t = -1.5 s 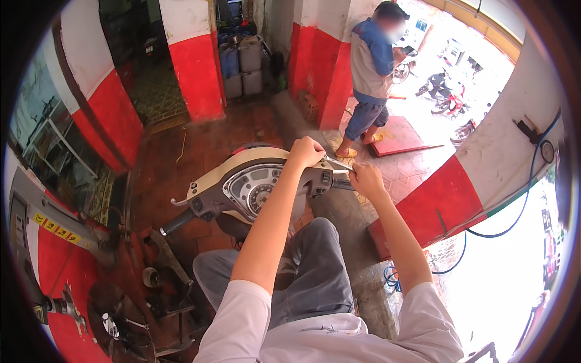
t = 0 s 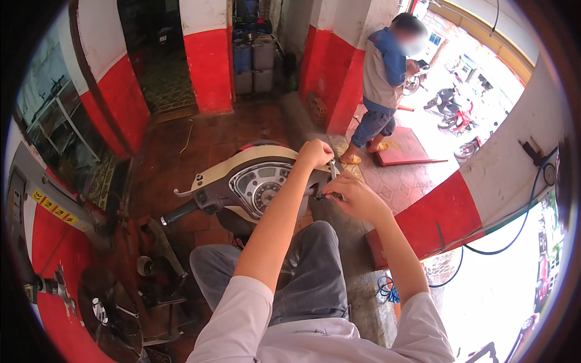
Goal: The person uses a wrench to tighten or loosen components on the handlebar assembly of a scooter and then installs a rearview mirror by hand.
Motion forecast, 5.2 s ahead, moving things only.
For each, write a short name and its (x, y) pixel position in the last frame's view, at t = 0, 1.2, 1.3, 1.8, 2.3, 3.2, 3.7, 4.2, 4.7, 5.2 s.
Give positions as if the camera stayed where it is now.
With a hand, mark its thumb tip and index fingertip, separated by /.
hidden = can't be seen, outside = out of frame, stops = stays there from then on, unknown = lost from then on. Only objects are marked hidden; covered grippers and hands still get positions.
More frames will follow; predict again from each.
silver combination wrench: (334, 173) (328, 144) (339, 144) (350, 179) (306, 164) (355, 169) (315, 177) (310, 137) (353, 165) (311, 176)
left hand: (333, 156)/(331, 154) (242, 138)/(237, 149) (243, 137)/(238, 149) (245, 137)/(239, 149) (239, 137)/(236, 150) stops
right hand: (332, 200)/(329, 195) (320, 119)/(325, 127) (333, 123)/(339, 131) (357, 171)/(352, 180) (289, 177)/(307, 162) (366, 158)/(366, 168) (301, 170)/(313, 166) (293, 129)/(304, 136) (369, 155)/(370, 170) (294, 176)/(314, 173)

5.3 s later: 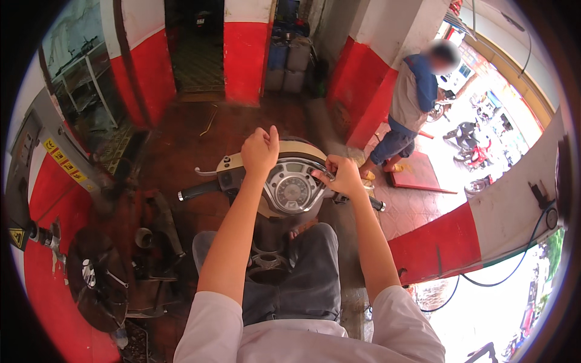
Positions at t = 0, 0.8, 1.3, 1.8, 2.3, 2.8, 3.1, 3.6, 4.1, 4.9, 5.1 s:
silver combination wrench: (332, 172) (364, 154) (371, 186) (333, 171) (347, 145) (374, 182) (355, 187) (334, 162) (351, 148) (359, 192) (347, 178)
right hand: (313, 172)/(332, 170) (361, 139)/(364, 147) (385, 186)/(377, 191) (317, 177)/(334, 170) (346, 124)/(340, 138) (387, 178)/(383, 186) (345, 189)/(349, 184) (321, 173)/(336, 170) (343, 132)/(349, 142) (354, 181)/(356, 183) (327, 186)/(344, 181)

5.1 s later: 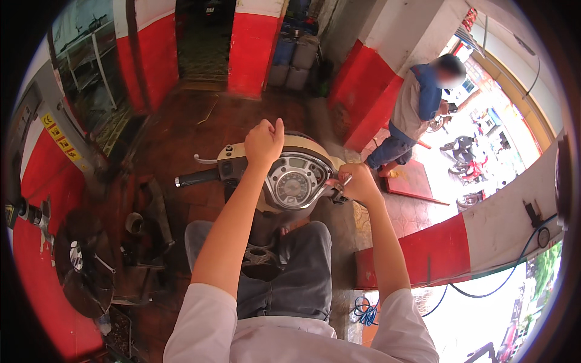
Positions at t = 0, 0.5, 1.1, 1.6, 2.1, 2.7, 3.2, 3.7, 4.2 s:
silver combination wrench: (348, 179) (333, 162) (333, 152) (369, 168) (365, 192) (339, 165) (335, 166) (330, 173) (330, 171)
left hand: (280, 121)/(272, 134) (280, 122)/(271, 134) (280, 122)/(271, 135) (280, 121)/(272, 135) (278, 121)/(269, 134) (279, 121)/(271, 135) (280, 121)/(272, 134) (322, 179)/(321, 172) (322, 177)/(321, 166)
right hand: (327, 185)/(344, 181) (321, 172)/(335, 166) (324, 144)/(332, 153) (378, 154)/(379, 162) (366, 190)/(363, 182) (325, 173)/(335, 163) (332, 152)/(336, 156) (333, 148)/(338, 164) (335, 149)/(337, 165)

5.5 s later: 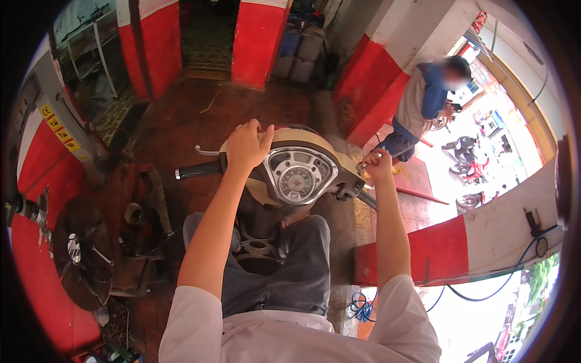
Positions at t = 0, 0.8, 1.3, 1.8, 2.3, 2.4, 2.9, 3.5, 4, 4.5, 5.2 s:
silver combination wrench: (370, 161) (372, 190) (374, 189) (371, 180) (379, 177) (378, 174) (376, 176) (372, 175) stops
right hand: (373, 148)/(376, 153) (378, 187)/(367, 191) (381, 200)/(377, 189) (370, 180)/(374, 189) (377, 169)/(382, 176) (376, 166)/(382, 178) (370, 170)/(373, 178) (361, 200)/(371, 166) (363, 200)/(372, 176) (360, 202)/(372, 175) (358, 198)/(373, 176)

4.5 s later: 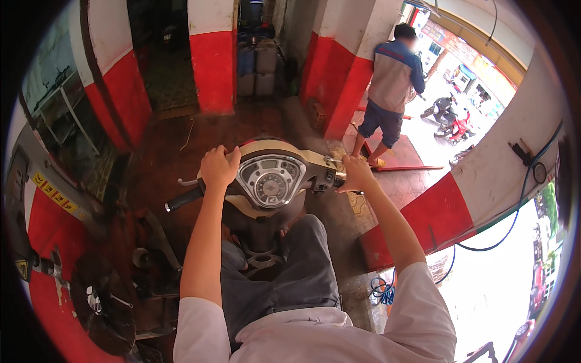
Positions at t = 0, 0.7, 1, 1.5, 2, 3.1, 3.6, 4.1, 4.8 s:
silver combination wrench: (341, 162) (341, 162) (345, 157) (238, 159) (221, 162) (220, 163) (221, 175) (221, 166) (221, 172)
left hand: (237, 149)/(226, 155) (236, 148)/(224, 154) (215, 160)/(209, 153) (202, 200)/(195, 183) stops
right hand: (340, 190)/(344, 162) (337, 187)/(345, 162) (342, 168)/(346, 159) (258, 169)/(247, 156) (232, 171)/(220, 159) (238, 197)/(221, 159) (225, 183)/(224, 167) (227, 171)/(217, 162) (228, 176)/(227, 178)

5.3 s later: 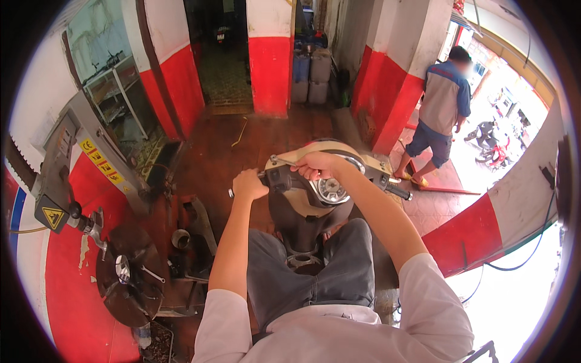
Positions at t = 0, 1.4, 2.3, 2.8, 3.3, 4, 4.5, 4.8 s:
silver combination wrench: (290, 164) (156, 269) (150, 266) stops
rearview mirror with black stem: (123, 270) (123, 270) (123, 272) (122, 274) (170, 237) (436, 144) (425, 138) (425, 136)
left hand: (262, 187)/(259, 172) (166, 263)/(169, 262) (150, 292)/(147, 297) (148, 292)/(149, 296) (197, 287)/(194, 284) (330, 187)/(326, 168) (344, 162)/(337, 145) (343, 161)/(337, 145)
right hand: (294, 165)/(292, 170) (246, 280)/(240, 280) (247, 284)/(243, 286) (246, 282)/(242, 283) (226, 272)/(219, 263) (420, 145)/(417, 154) (409, 136)/(405, 142) (407, 133)/(404, 141)

